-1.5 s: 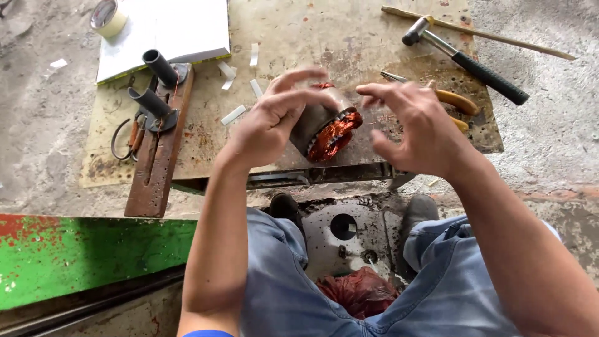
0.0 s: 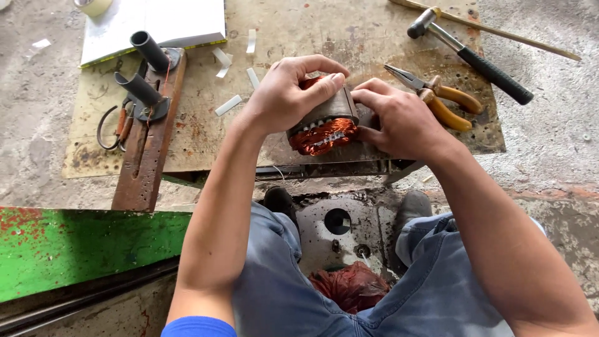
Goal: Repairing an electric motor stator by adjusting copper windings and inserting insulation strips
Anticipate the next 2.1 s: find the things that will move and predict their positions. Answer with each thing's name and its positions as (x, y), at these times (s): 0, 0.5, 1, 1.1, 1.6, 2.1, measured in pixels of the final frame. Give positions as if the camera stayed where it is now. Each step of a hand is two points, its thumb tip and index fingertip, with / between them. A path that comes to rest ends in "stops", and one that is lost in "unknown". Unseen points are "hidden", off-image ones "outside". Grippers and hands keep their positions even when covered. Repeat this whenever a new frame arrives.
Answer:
motor stator with copper windings: (322, 118) (316, 116) (334, 113) (333, 114) (328, 113) (331, 109)
left hand: (338, 82)/(345, 78) (329, 82)/(350, 78) (363, 81)/(358, 87) (362, 78)/(362, 76) (320, 85)/(327, 67) (317, 70)/(326, 57)
right hand: (350, 134)/(346, 98) (357, 133)/(351, 106) (369, 141)/(361, 107) (369, 141)/(361, 105) (356, 142)/(356, 103) (357, 136)/(353, 103)

